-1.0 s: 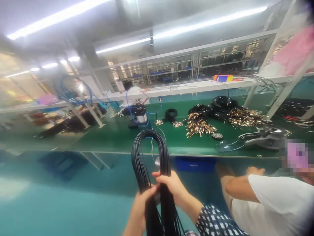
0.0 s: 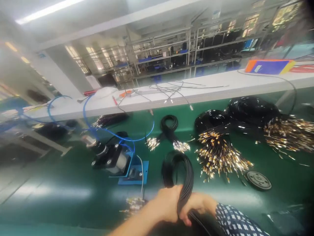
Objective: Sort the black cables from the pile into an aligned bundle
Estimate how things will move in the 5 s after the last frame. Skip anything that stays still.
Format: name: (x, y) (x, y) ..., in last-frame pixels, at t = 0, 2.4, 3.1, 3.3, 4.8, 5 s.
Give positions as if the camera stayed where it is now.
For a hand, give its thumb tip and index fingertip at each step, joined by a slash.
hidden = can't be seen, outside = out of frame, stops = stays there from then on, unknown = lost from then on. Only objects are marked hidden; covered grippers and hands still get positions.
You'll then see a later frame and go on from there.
large looped bundle of black cables: (182, 193) (176, 131) (177, 132) (177, 131) hidden (167, 127)
left hand: (181, 222)/(185, 197) (170, 122)/(171, 121) (173, 136)/(178, 129) (175, 134)/(176, 126) unknown
right hand: (176, 222)/(182, 223) (174, 135)/(175, 134) (177, 138)/(176, 136) (177, 136)/(176, 134) unknown

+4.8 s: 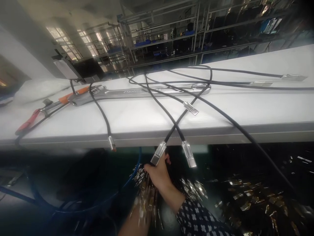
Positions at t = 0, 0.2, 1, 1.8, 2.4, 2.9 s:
large looped bundle of black cables: hidden (168, 172) (191, 177) (193, 176) (169, 171) (167, 166)

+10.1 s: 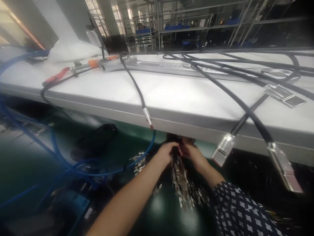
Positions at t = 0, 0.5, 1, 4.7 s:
left hand: (180, 143)/(180, 146) (177, 168)/(166, 142) (163, 156)/(167, 144) unknown
right hand: (182, 140)/(178, 143) (184, 162)/(182, 150) (184, 171)/(181, 152) unknown

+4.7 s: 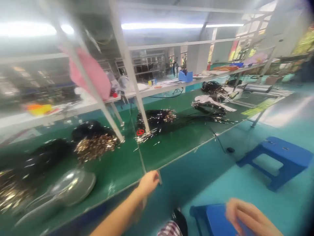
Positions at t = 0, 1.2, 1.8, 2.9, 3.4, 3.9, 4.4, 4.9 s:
small bunch of black cables with metal plugs: hidden hidden (158, 135) (161, 141) (166, 138) (164, 133) (163, 131) (162, 131)
left hand: (156, 182)/(158, 180) (151, 142)/(149, 139) (152, 134)/(154, 135) (152, 141)/(153, 139) (157, 135)/(160, 137) (156, 129)/(157, 133) (160, 128)/(162, 131) (158, 127)/(160, 131)

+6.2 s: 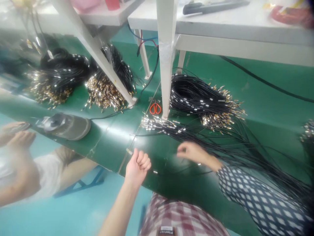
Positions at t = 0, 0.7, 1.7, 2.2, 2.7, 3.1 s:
small bunch of black cables with metal plugs: (153, 170) (167, 171) (167, 177) (168, 185) (162, 176) (159, 178)
left hand: (139, 148)/(139, 163) (164, 143)/(167, 143) (170, 162)/(173, 157) (169, 162)/(173, 156) (145, 148)/(150, 163) (152, 150)/(156, 157)
right hand: (179, 155)/(179, 153) (182, 152)/(183, 154) (171, 170)/(171, 175) (173, 180)/(178, 195) (178, 179)/(182, 190) (181, 139)/(181, 140)

